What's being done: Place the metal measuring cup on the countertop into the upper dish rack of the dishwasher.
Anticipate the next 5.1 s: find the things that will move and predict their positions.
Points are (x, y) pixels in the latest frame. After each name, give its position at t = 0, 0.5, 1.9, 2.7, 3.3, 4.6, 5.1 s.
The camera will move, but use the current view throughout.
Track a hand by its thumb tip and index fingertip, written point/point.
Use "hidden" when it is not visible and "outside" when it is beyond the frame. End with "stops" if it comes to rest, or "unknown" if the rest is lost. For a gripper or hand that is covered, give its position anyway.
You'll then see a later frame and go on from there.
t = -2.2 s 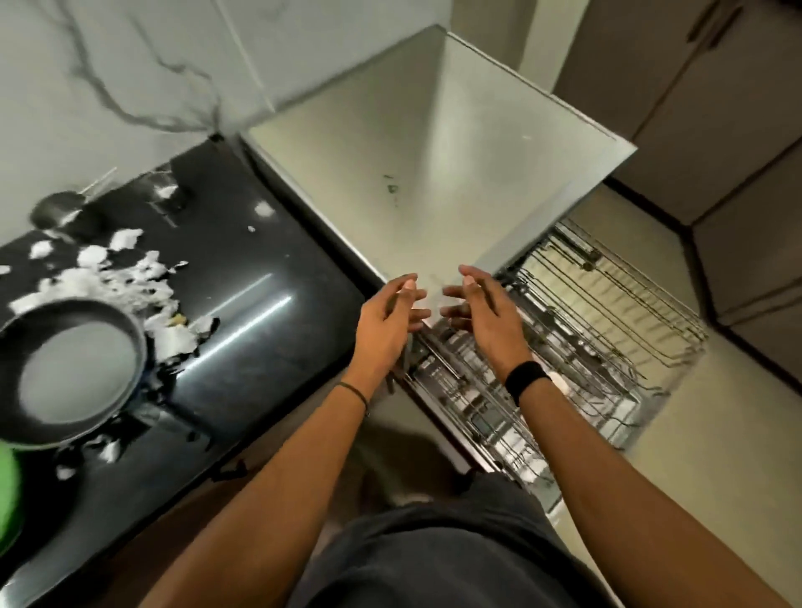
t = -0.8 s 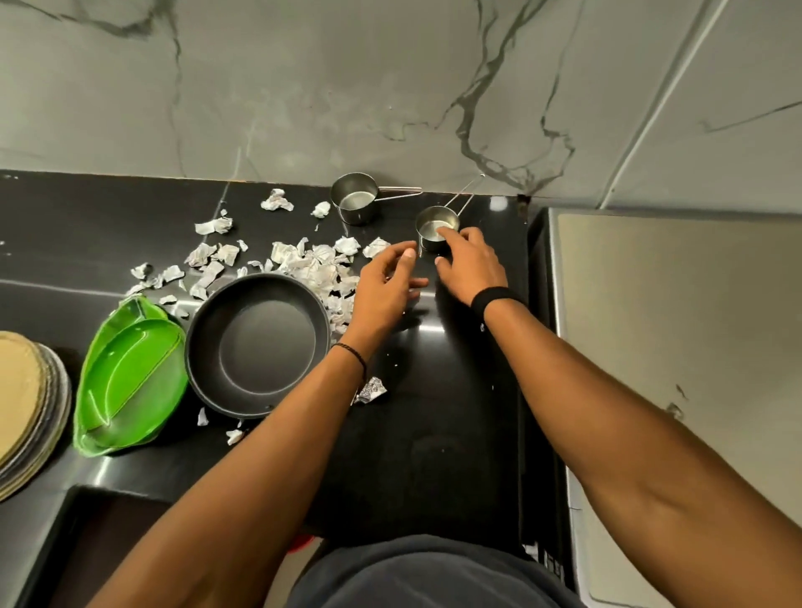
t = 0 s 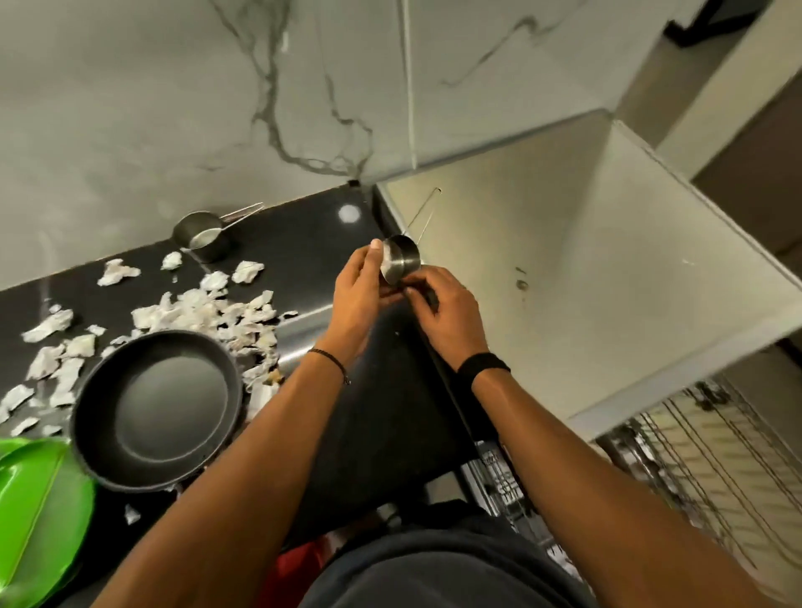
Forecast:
small steel measuring cup: (400, 257) (613, 399) (759, 490) stops
left hand: (380, 244)/(395, 253) (621, 424)/(618, 364) (749, 498)/(750, 474) outside (796, 462)/(783, 447) (171, 273)/(165, 265) (163, 268)/(154, 262)
right hand: (411, 289)/(408, 278) (632, 400)/(648, 380) (772, 501)/(782, 502) outside outside (208, 270)/(202, 252) (206, 257)/(203, 253)

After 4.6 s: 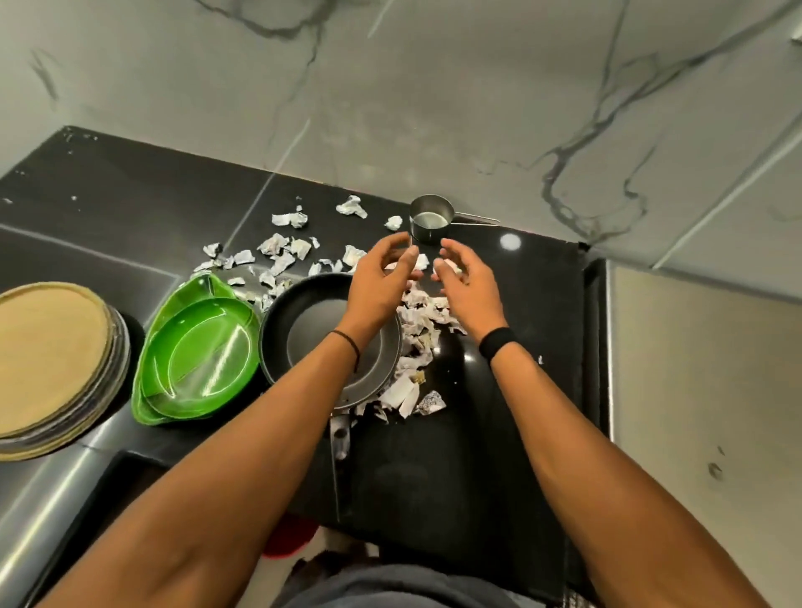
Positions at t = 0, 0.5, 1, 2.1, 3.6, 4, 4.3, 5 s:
large steel measuring cup: (431, 218) (437, 212) (488, 308) outside outside outside stops
left hand: (414, 250)/(410, 237) (406, 238)/(398, 226) (498, 344)/(500, 278) outside outside outside outside outside
right hand: (436, 262)/(439, 242) (430, 242)/(427, 235) (502, 327)/(506, 328) outside outside outside outside outside

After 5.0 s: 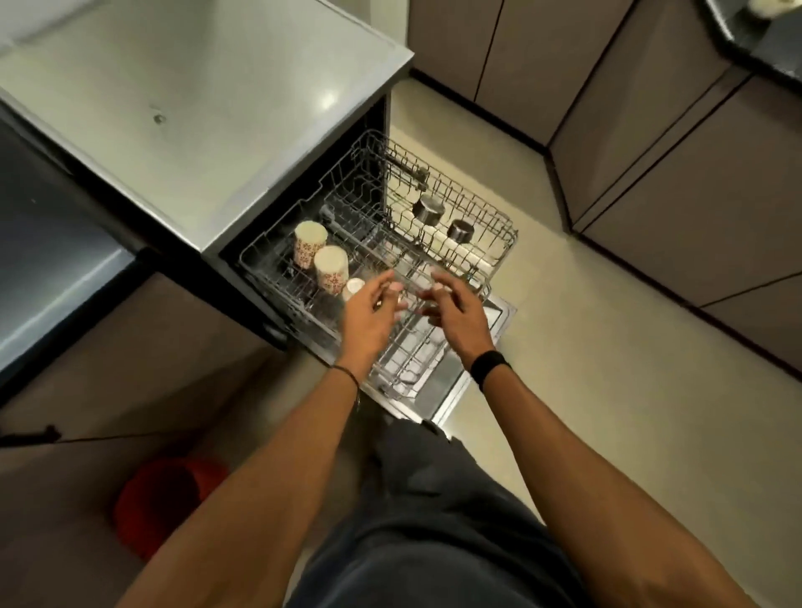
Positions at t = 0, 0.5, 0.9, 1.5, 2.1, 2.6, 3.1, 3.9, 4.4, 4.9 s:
upper dishwasher rack: (382, 251) (382, 251) (382, 251) (382, 251) (396, 265) (398, 266) (355, 230) (308, 200) stops
left hand: (397, 286)/(396, 270) (459, 302)/(449, 294) (498, 292)/(486, 286) (468, 318)/(472, 317) (460, 309)/(467, 307) (460, 314)/(468, 312) (405, 270)/(417, 265) (315, 207)/(319, 199) (338, 202)/(335, 199) (365, 213)/(351, 210)
right hand: (439, 287)/(432, 273) (510, 287)/(495, 284) (534, 274)/(520, 277) (491, 295)/(486, 302) (482, 299)/(476, 306) (481, 293)/(476, 302) (428, 252)/(423, 262) (332, 195)/(330, 195) (356, 171)/(351, 179) (381, 175)/(363, 180)

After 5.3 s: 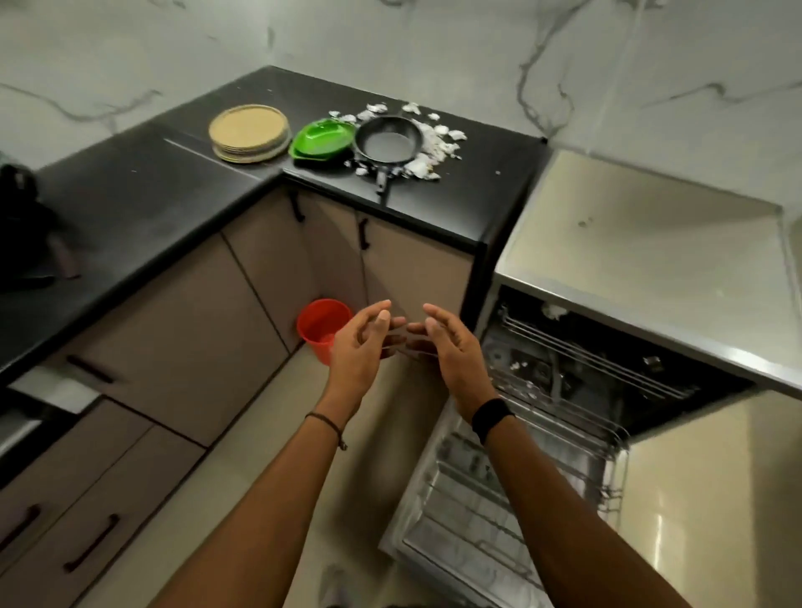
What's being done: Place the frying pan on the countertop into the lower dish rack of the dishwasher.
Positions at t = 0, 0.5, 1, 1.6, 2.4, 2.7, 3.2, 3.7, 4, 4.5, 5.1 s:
blue and black frying pan: (388, 140) (388, 140) (388, 140) (388, 140) (386, 134) (404, 122) (477, 181) (519, 313) (524, 355) (537, 395) (535, 419)
left hand: (382, 316)/(390, 305) (221, 297)/(233, 288) (268, 227)/(277, 223) (343, 149)/(349, 149) (357, 119)/(361, 116) (360, 120)/(379, 106) (437, 185)/(444, 183) (477, 296)/(487, 290) (525, 323)/(530, 326) (537, 381)/(545, 380) (539, 414)/(548, 412)
right hand: (429, 323)/(423, 310) (284, 303)/(284, 291) (315, 234)/(315, 227) (366, 152)/(370, 149) (376, 164)/(388, 159) (393, 156)/(405, 148) (445, 204)/(467, 200) (480, 315)/(484, 316) (500, 367)/(507, 359) (525, 403)/(536, 397) (532, 425)/(536, 424)

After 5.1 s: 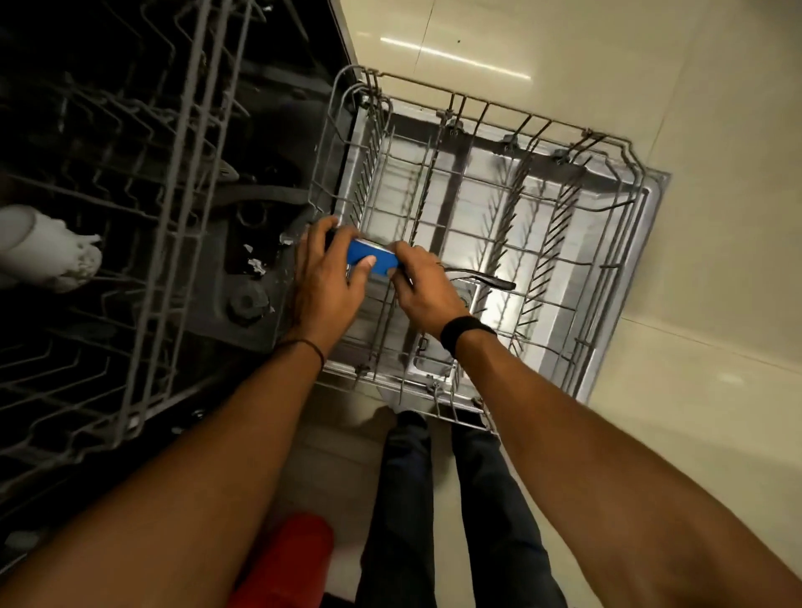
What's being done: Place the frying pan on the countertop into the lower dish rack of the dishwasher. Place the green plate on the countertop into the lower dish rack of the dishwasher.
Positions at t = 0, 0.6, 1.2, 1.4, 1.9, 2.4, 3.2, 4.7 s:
blue and black frying pan: (370, 256) (376, 228) (383, 209) (388, 198) (392, 195) (388, 204) stops
left hand: (367, 262)/(356, 240) (378, 222)/(368, 195) (389, 225)/(368, 165) (389, 234)/(376, 185) (412, 244)/(394, 202) (509, 369)/(457, 280) unknown
right hand: (392, 272)/(384, 260) (389, 226)/(400, 241) (422, 222)/(424, 228) (412, 237)/(433, 219) (426, 241)/(445, 229) (686, 357)/(629, 310) unknown

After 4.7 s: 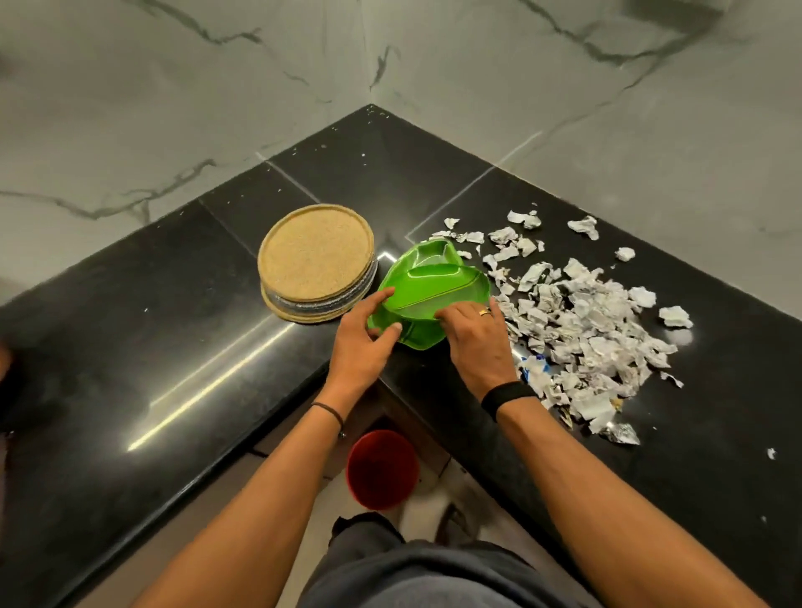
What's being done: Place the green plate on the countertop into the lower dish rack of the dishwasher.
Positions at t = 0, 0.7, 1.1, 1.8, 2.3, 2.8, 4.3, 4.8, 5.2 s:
green oval plate: (432, 291) (623, 472) outside outside outside outside outside stops
left hand: (400, 326)/(395, 291) (581, 507)/(588, 482) outside outside outside outside outside outside (569, 552)/(584, 545)
right hand: (449, 327)/(439, 322) (603, 539)/(615, 523) outside outside outside outside outside outside outside

